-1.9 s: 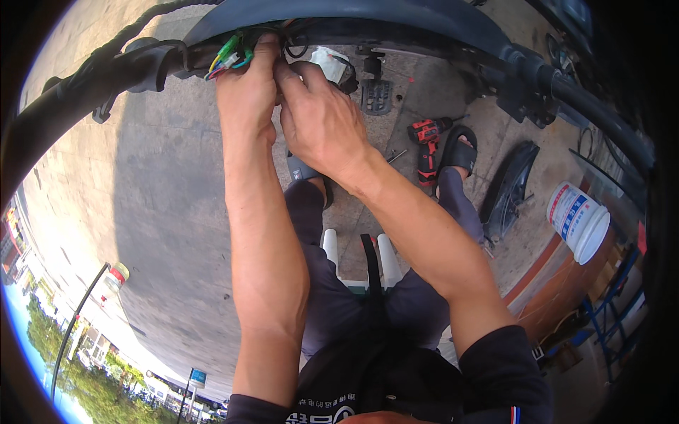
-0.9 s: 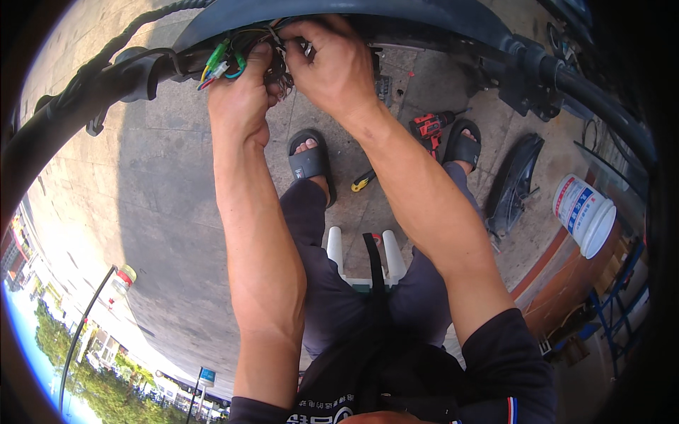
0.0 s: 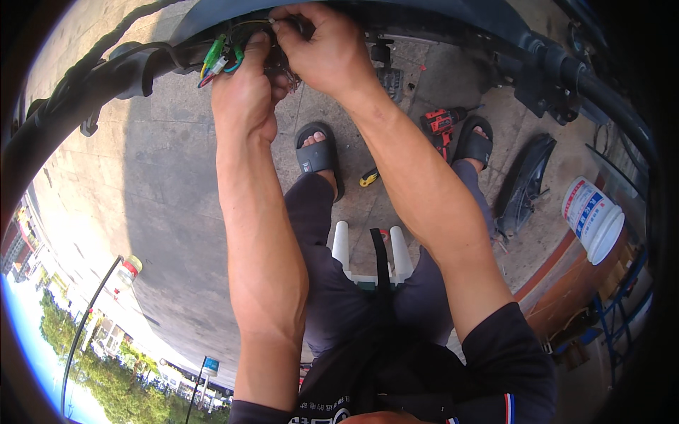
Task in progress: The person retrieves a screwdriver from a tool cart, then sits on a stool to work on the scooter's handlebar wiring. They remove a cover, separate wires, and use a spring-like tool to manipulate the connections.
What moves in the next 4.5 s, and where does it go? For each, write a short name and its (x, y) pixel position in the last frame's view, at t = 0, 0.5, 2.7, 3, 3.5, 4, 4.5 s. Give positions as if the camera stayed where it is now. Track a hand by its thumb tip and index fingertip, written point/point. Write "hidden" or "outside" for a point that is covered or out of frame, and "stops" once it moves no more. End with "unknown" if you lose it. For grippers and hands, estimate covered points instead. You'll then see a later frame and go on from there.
bundle of multicolored wires with connectors: (244, 48) (248, 52) (255, 87) (262, 63) (275, 53) (281, 48) (286, 40)
silver coil spring tool: hidden hidden (418, 227) (411, 228) (409, 145) (340, 72) (340, 64)
left hand: (262, 35)/(271, 39) (244, 55)/(205, 56) (245, 25)/(253, 21) (245, 19)/(253, 25) (255, 23)/(257, 20) (260, 29)/(267, 29) (265, 29)/(271, 28)
right hand: (277, 19)/(282, 5) (279, 24)/(280, 14) (420, 235)/(421, 229) (416, 226)/(423, 224) (406, 155)/(402, 126) (316, 121)/(305, 46) (317, 80)/(306, 42)

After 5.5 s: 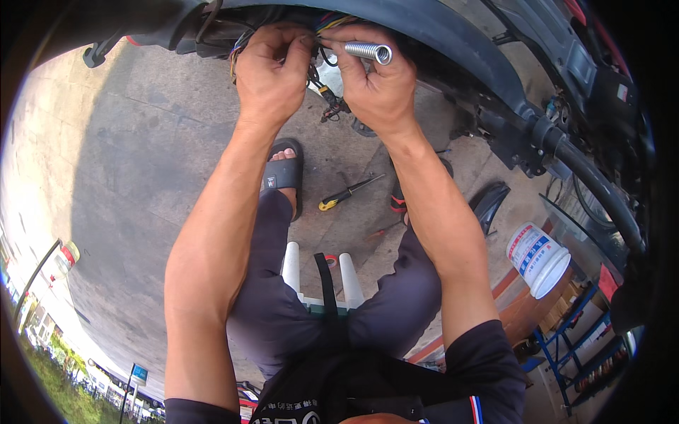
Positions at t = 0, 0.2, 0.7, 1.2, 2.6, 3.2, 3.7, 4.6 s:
bundle of multicolored wires with connectors: (314, 47) (314, 47) (315, 47) (314, 47) (316, 49) (306, 50) (317, 42) (324, 35)
silver coil spring tool: (363, 51) (359, 52) (358, 52) (366, 56) (361, 37) (363, 39) (367, 45) (370, 78)
left hand: (305, 40)/(306, 37) (305, 39)/(306, 36) (306, 38)/(305, 35) (306, 35)/(304, 34) (305, 30)/(294, 29) (312, 47)/(306, 29) (310, 36)/(304, 31) (309, 45)/(309, 40)
right hand: (335, 47)/(333, 34) (333, 48)/(332, 36) (334, 46)/(330, 35) (333, 42)/(333, 34) (334, 40)/(327, 30) (333, 40)/(326, 31) (333, 40)/(330, 31) (333, 62)/(340, 50)

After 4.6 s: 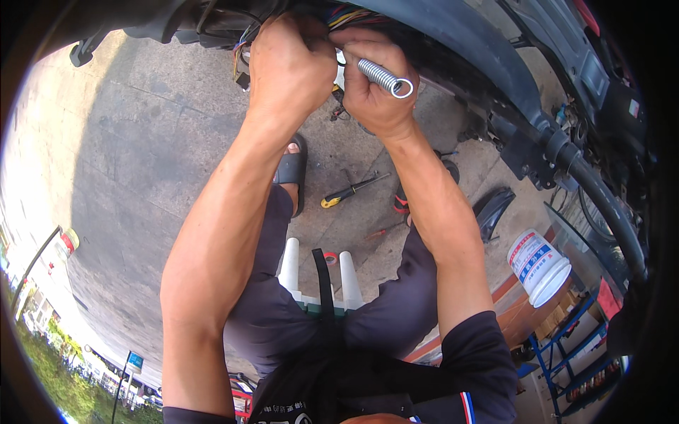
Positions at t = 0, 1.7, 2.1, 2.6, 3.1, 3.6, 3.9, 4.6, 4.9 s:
bundle of multicolored wires with connectors: (333, 28) (325, 44) (323, 41) (319, 46) (330, 41) (331, 48) (324, 44) (313, 60) (311, 60)
silver coil spring tool: (381, 76) (392, 63) (346, 60) (336, 52) (350, 59) (358, 58) (429, 101) (414, 67) (404, 56)
left hand: (317, 38)/(318, 32) (319, 54)/(314, 34) (317, 47)/(317, 31) (317, 40)/(318, 29) (324, 35)/(324, 27) (323, 35)/(325, 25) (313, 30)/(313, 23) (300, 26)/(305, 24) (304, 25)/(306, 24)
right hand: (342, 56)/(350, 44) (371, 57)/(363, 51) (338, 59)/(340, 40) (326, 50)/(338, 39) (334, 49)/(346, 40) (333, 46)/(343, 35) (374, 67)/(369, 47) (364, 46)/(361, 35) (356, 42)/(351, 30)

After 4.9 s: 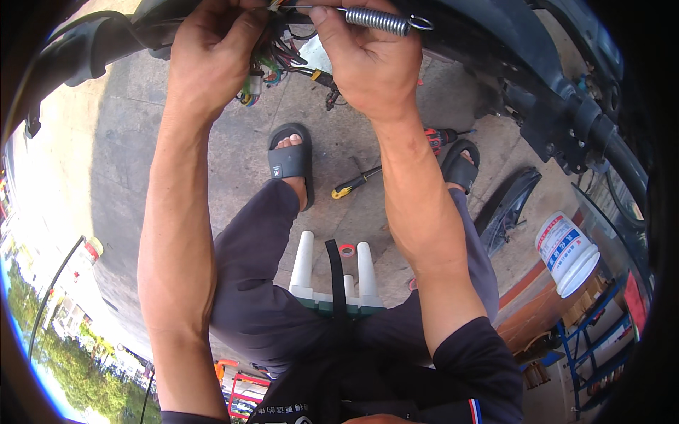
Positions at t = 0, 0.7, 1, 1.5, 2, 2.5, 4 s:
silver coil spring tool: (376, 20) (377, 14) (373, 9) (363, 1) outside (368, 1) (363, 10)
left hand: (254, 11)/(256, 9) (259, 8)/(258, 11) (256, 12)/(257, 11) (248, 19)/(249, 18) (255, 20)/(254, 17) (259, 21)/(256, 17) (254, 27)/(255, 19)
right hand: (312, 16)/(305, 4) (317, 12)/(309, 1) (314, 9)/(304, 0) (305, 1)/(291, 1) outside/(290, 3) (307, 3)/(295, 2) (298, 14)/(290, 8)

